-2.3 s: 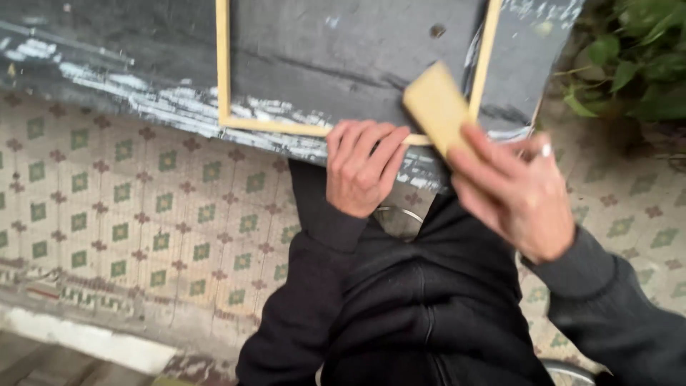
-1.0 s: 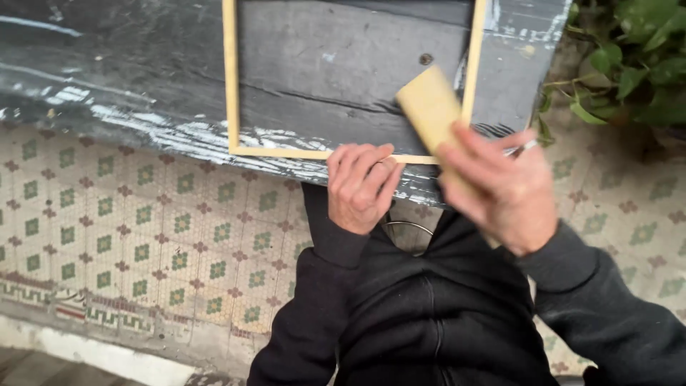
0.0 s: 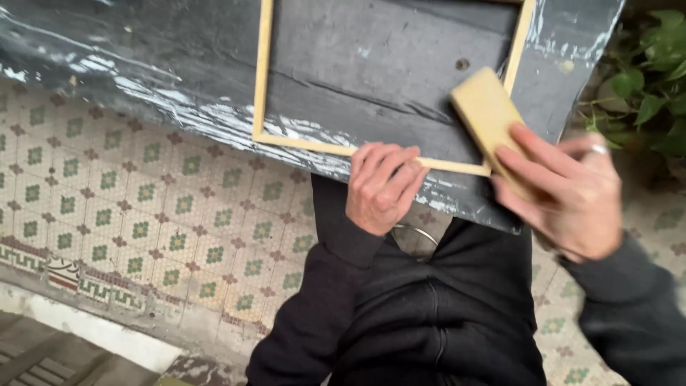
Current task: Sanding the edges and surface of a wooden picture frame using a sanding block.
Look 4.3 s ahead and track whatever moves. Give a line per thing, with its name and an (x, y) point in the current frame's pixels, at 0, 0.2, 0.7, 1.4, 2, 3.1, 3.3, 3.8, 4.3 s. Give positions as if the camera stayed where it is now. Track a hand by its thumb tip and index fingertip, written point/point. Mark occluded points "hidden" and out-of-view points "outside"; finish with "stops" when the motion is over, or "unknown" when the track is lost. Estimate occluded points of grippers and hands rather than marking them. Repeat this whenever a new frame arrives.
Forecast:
tan sanding block: (509, 152) (525, 172) (507, 179) (478, 168) (483, 172) (475, 174) (511, 152) (524, 167) (509, 167)
right hand: (498, 194)/(498, 161) (501, 207)/(500, 172) (496, 205)/(491, 169) (488, 193)/(486, 158) (494, 200)/(493, 169) (488, 206)/(483, 172) (498, 195)/(495, 160) (500, 200)/(499, 172) (489, 199)/(486, 163)

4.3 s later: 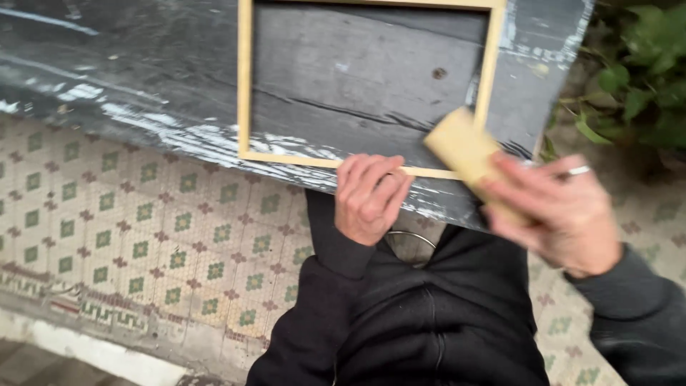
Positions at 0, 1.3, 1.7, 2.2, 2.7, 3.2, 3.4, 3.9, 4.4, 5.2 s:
tan sanding block: (494, 180) (470, 193) (508, 174) (497, 189) (472, 204) (466, 177) (495, 164) (642, 231) (616, 243) (502, 159)
light wooden picture frame: (364, 84) (362, 88) (366, 94) (358, 80) (359, 85) (359, 82) (369, 88) (373, 77) (377, 85) (378, 82)
left hand: (406, 177)/(400, 175) (408, 180)/(402, 177) (407, 179)/(399, 178) (402, 178)/(395, 175) (403, 181)/(399, 175) (404, 184)/(399, 175) (409, 187)/(404, 180) (466, 207)/(466, 173) (487, 180)/(471, 143) (407, 193)/(401, 176)
right hand: (478, 211)/(472, 177) (481, 214)/(474, 182) (492, 208)/(485, 180) (490, 218)/(480, 187) (498, 217)/(482, 187) (489, 210)/(485, 176) (495, 209)/(492, 174) (636, 250)/(670, 203) (613, 259)/(627, 223) (497, 207)/(503, 172)

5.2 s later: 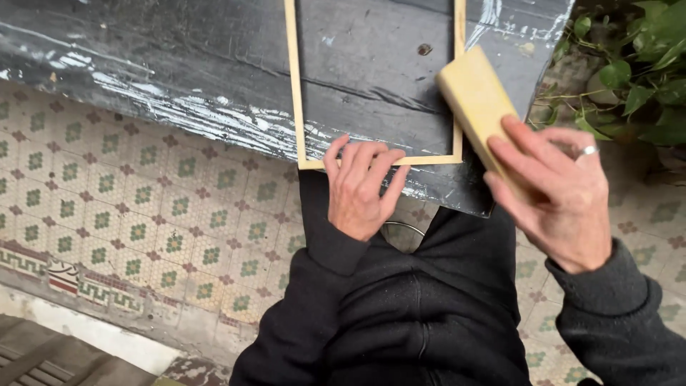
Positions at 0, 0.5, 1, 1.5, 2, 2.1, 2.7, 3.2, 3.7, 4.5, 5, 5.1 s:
tan sanding block: (498, 134) (476, 160) (468, 169) (447, 168) (453, 140) (471, 173) (496, 155) (461, 176) (448, 166) (444, 149) (471, 134) (440, 168)
left hand: (402, 167)/(396, 148) (412, 160)/(393, 148) (414, 162)/(389, 147) (412, 164)/(384, 152) stops
right hand: (491, 184)/(499, 147) (469, 196)/(459, 166) (469, 200)/(459, 167) (462, 193)/(454, 166) (473, 182)/(466, 152) (472, 196)/(461, 167) (475, 192)/(470, 162) (471, 199)/(462, 169) (467, 197)/(461, 167) (460, 185)/(455, 155) (465, 185)/(464, 146) (456, 197)/(450, 164)

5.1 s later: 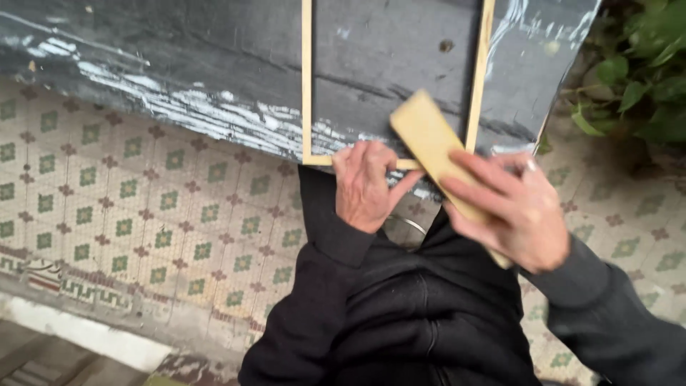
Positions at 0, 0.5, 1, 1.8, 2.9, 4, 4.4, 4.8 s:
tan sanding block: (452, 175) (465, 152) (482, 143) (480, 149) (478, 165) (473, 183) (498, 146) (454, 165)
right hand: (467, 204)/(464, 171) (477, 196)/(476, 164) (474, 191)/(472, 157) (477, 194)/(479, 161) (483, 200)/(481, 166) (481, 207)/(476, 176) (484, 196)/(486, 164) (472, 197)/(472, 168)

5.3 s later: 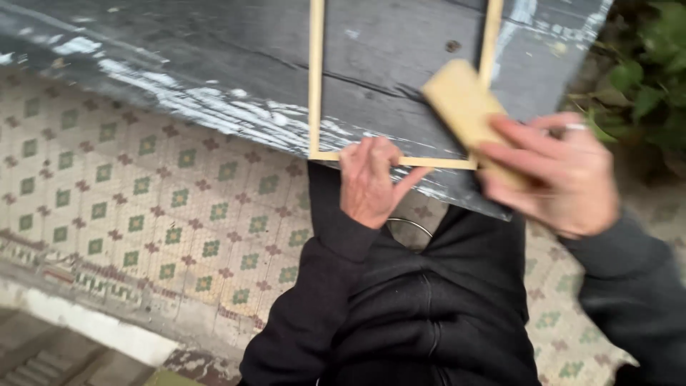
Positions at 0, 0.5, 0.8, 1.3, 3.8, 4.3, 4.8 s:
tan sanding block: (490, 142) (514, 158) (514, 156) (504, 180) hidden (485, 145) (479, 161)
left hand: (428, 170)/(395, 158) (427, 167)/(393, 155) (427, 169)/(394, 156) (427, 167)/(394, 154) (448, 189)/(442, 152) (423, 180)/(437, 160) (421, 180)/(432, 161)
right hand: (485, 193)/(487, 161) (495, 200)/(493, 170) (496, 199)/(496, 168) (493, 213)/(491, 180) unknown

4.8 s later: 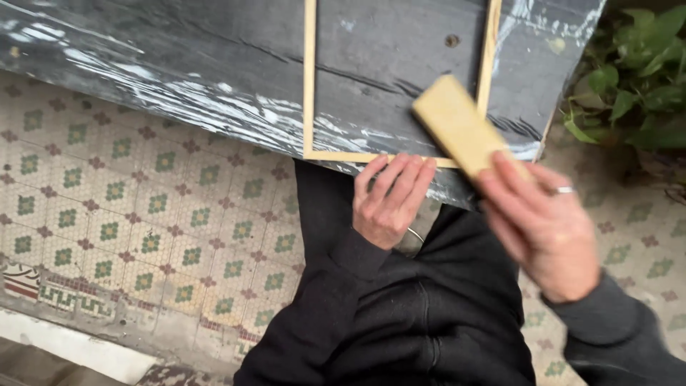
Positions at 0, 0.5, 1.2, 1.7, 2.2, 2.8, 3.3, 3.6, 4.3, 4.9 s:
tan sanding block: (480, 157) (470, 161) (494, 125) (506, 148) (500, 169) (509, 157) (477, 166) (487, 159) (482, 127) (467, 143)
light wooden picture frame: (400, 39) (399, 40) (407, 29) (408, 33) (409, 35) (406, 33) (398, 35) (405, 31) (404, 24) (400, 32)
right hand: (481, 198)/(477, 162) (485, 202)/(481, 164) (498, 189)/(498, 156) (492, 195)/(491, 163) (496, 201)/(494, 170) (502, 200)/(497, 166) (489, 196)/(485, 164) (487, 191)/(487, 159) (495, 186)/(493, 154) (491, 189)/(494, 160)

